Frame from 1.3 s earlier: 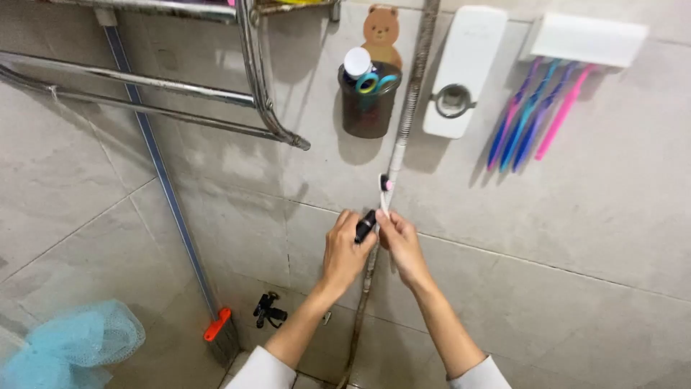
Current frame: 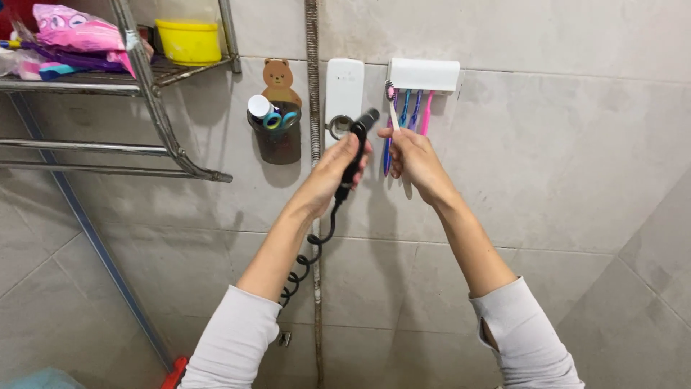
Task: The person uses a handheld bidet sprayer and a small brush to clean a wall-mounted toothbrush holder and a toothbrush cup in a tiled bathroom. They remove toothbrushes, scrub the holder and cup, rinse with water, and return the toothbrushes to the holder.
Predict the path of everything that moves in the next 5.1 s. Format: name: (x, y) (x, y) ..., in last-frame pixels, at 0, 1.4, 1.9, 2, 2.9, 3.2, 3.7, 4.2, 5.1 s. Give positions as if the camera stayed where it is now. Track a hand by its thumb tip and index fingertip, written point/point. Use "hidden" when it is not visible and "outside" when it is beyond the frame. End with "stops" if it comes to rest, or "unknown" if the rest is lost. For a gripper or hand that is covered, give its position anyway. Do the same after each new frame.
black bidet sprayer: (355, 146) (361, 114) (354, 105) (353, 106) stops
white brush with dark bristles: (398, 136) (406, 121) (445, 92) (447, 93) (430, 96) (421, 102) (409, 105) (406, 111) (431, 108)
left hand: (354, 132)/(371, 151) (357, 92)/(376, 119) (353, 77)/(370, 108) (352, 77)/(369, 109) (352, 80)/(374, 108) (350, 79)/(371, 108) (347, 76)/(366, 111) (344, 75)/(363, 114) (342, 74)/(365, 112)
right hand: (396, 131)/(380, 135) (405, 124)/(391, 122) (446, 97)/(437, 90) (447, 95)/(443, 89) (434, 102)/(433, 109) (426, 109)/(420, 113) (412, 112)/(410, 113) (409, 121)/(408, 126) (431, 117)/(429, 114)

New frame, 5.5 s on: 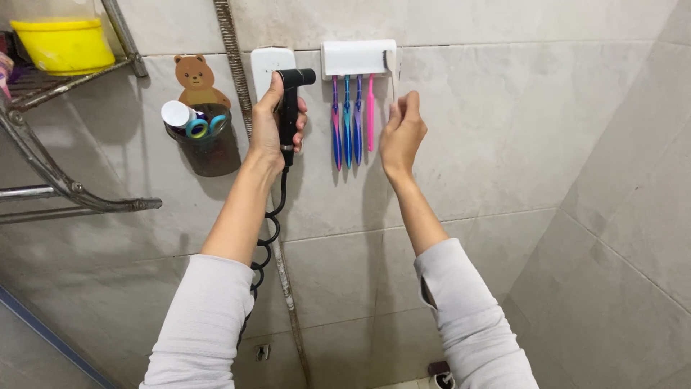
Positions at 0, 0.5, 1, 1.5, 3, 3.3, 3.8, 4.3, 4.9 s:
black bidet sprayer: (288, 107) (288, 107) (287, 108) (288, 108) (287, 108) (288, 110) (206, 139) (126, 157) (124, 162)
white brush with dark bristles: (395, 95) (407, 68) (403, 96) (402, 100) (403, 87) (397, 93) (353, 64) (217, 42) (225, 60)
pink toothbrush: (370, 113) (370, 113) (370, 113) (370, 113) (370, 113) (367, 106) (301, 96) (128, 77) (134, 82)
left hand: (272, 68)/(305, 105) (274, 71)/(302, 111) (270, 69)/(303, 107) (272, 70)/(303, 108) (272, 70)/(302, 110) (271, 70)/(304, 108) (177, 104)/(218, 135) (88, 122)/(151, 158) (87, 123)/(149, 161)
right hand: (397, 106)/(396, 106) (413, 78)/(411, 81) (375, 105)/(385, 101) (367, 100)/(385, 93) (367, 92)/(373, 90) (367, 97)/(370, 93) (308, 74)/(311, 80) (191, 50)/(192, 57) (197, 67)/(195, 69)

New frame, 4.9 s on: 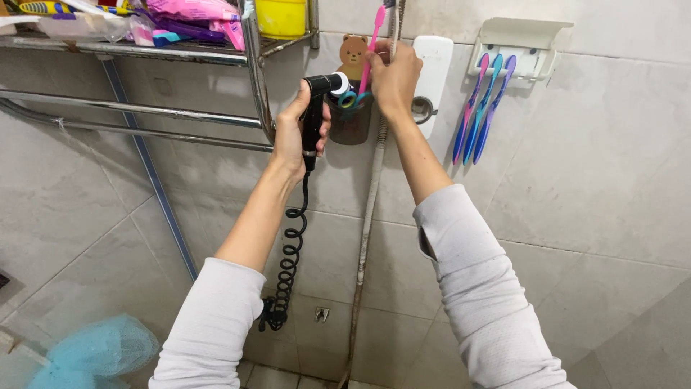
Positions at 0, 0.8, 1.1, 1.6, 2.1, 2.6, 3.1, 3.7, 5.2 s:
black bidet sprayer: (313, 113) (326, 100) (324, 95) (317, 81) (304, 85) (307, 89) (309, 92) (324, 99) (315, 101)
white brush with dark bristles: (394, 45) (408, 38) (404, 50) (411, 45) (373, 72) (372, 86) (499, 73) (526, 95) (405, 28)
pink toothbrush: (370, 51) (391, 44) (389, 58) (390, 55) (358, 79) (356, 93) (352, 113) stops
blue toothbrush with purple head: (491, 110) (491, 110) (491, 110) (491, 110) (491, 110) (491, 110) (491, 110) (499, 110) (380, 55)
teal-handled scissors: (353, 99) (353, 99) (355, 96) (349, 90) (337, 90) (342, 89) (341, 89) (350, 86) (351, 86)
toothpaste tube with white cap: (340, 83) (340, 83) (340, 83) (341, 68) (335, 68) stops
left hand: (302, 79)/(327, 117) (323, 74)/(346, 103) (349, 102)/(341, 97) (340, 86)/(334, 88) (328, 89)/(323, 88) (337, 93)/(327, 93) (347, 95)/(328, 92) (354, 107)/(348, 103) (342, 102)/(339, 106)
right hand: (370, 48)/(367, 49) (396, 35)/(404, 48) (390, 50)/(391, 56) (389, 47)/(391, 52) (355, 82)/(356, 83) (355, 101)/(360, 102) (463, 79)/(465, 79) (494, 93)/(498, 95) (378, 13)/(377, 21)

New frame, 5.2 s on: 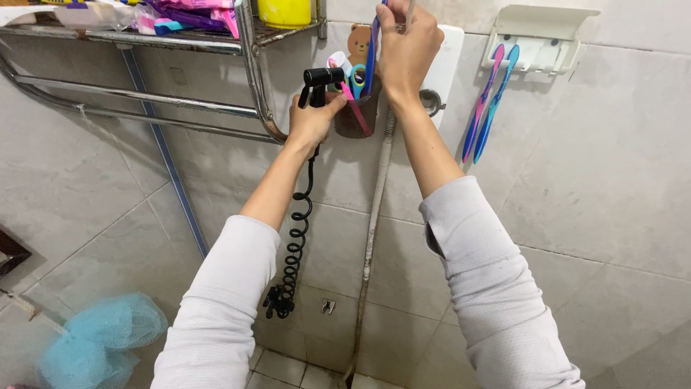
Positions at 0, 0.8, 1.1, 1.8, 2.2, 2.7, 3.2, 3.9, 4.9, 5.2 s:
black bidet sprayer: (317, 93) (316, 94) (318, 95) (333, 94) (323, 98) (327, 98) (328, 102) (331, 98) (339, 98) (340, 96)
white brush with dark bristles: (409, 17) (396, 62) (420, 70) (510, 96) (525, 80) (442, 18) (412, 21) (469, 85) (533, 72) (527, 43)
blue toothbrush with purple head: (374, 45) (377, 66) (354, 83) stops
teal and blue toothbrush: (492, 105) (492, 105) (492, 105) (488, 103) (503, 88) (414, 39) (388, 45) (376, 83) stops
pink, purple and blue toothbrush: (480, 104) (480, 104) (480, 104) (480, 104) (480, 104) (480, 104) (480, 104) (480, 104) (504, 79) (489, 56)
left hand: (345, 94)/(343, 99) (345, 96)/(341, 101) (347, 97)/(344, 99) (367, 98)/(355, 105) (356, 95)/(339, 111) (361, 94)/(355, 112) (361, 100)/(356, 111) (364, 96)/(359, 109) (370, 94)/(341, 97) (371, 92)/(362, 100)
right hand: (380, 2)/(380, 10) (373, 67)/(371, 74) (393, 76)/(394, 72) (485, 105)/(494, 101) (502, 82)/(509, 76) (408, 17)/(420, 6) (384, 29)/(389, 26) (447, 80)/(446, 73) (499, 69)/(504, 67) (483, 41)/(493, 36)

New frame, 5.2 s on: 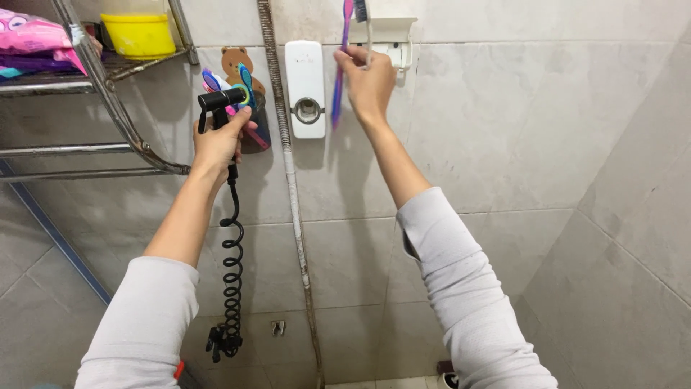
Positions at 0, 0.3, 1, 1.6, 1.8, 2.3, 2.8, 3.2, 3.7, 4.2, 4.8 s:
black bidet sprayer: (219, 117) (221, 119) (225, 121) (256, 127) (287, 118) (340, 142) (342, 128) (339, 102) (334, 83) stops
white brush with dark bristles: (369, 49) (321, 21) (264, 62) (332, 74) (365, 89) (378, 115) (395, 115) (421, 58) (420, 65) (413, 88) (399, 84)
pink, purple and blue toothbrush: (341, 63) (285, 45) (254, 75) (264, 90) stops
white toothbrush holder lid: (383, 28) (383, 28) (383, 28) (383, 28) (383, 28) (383, 28) (383, 28) (383, 28) (379, 34) (380, 51) (380, 51)
left hand: (249, 108)/(243, 116) (251, 111)/(251, 127) (253, 112)/(250, 130) (287, 124)/(273, 143) (310, 124)/(305, 137) (373, 152)/(359, 155) (343, 104)/(355, 138) (336, 72)/(350, 109) (329, 53)/(344, 92) (335, 54)/(351, 92) (331, 57)/(346, 94)
right hand: (334, 51)/(343, 45) (287, 18)/(285, 21) (252, 83)/(252, 81) (306, 90)/(307, 74) (328, 87)/(322, 92) (358, 95)/(349, 127) (383, 81)/(377, 114) (424, 60)/(425, 64) (427, 71)/(426, 76) (416, 100)/(415, 96) (405, 112)/(400, 97)

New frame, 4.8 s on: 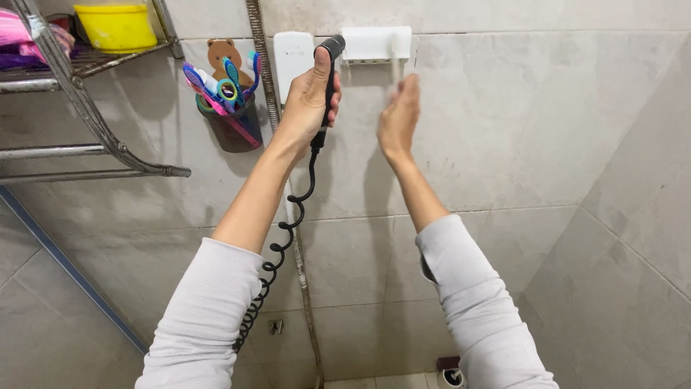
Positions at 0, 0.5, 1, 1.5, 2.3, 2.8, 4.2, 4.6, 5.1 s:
black bidet sprayer: (326, 78) (319, 90) (266, 97) (283, 86) (291, 100) (295, 101) (297, 77) stops
white brush with dark bristles: (397, 78) (408, 74) (410, 82) (426, 71) (413, 49) (401, 55) (404, 66) (414, 72) (434, 60)
left hand: (321, 49)/(338, 90) (324, 59)/(328, 98) (295, 101)/(284, 109) (303, 82)/(301, 88) (316, 108)/(299, 106) (317, 108)/(300, 106) (312, 87)/(304, 86) (314, 90)/(304, 79) (314, 90)/(294, 65)
right hand: (404, 107)/(398, 92) (418, 103)/(410, 89) (417, 108)/(413, 99) (432, 80)/(427, 77) (417, 53)/(407, 50) (405, 56)/(397, 55) (406, 73)/(400, 72) (416, 80)/(414, 77) (434, 65)/(432, 62)

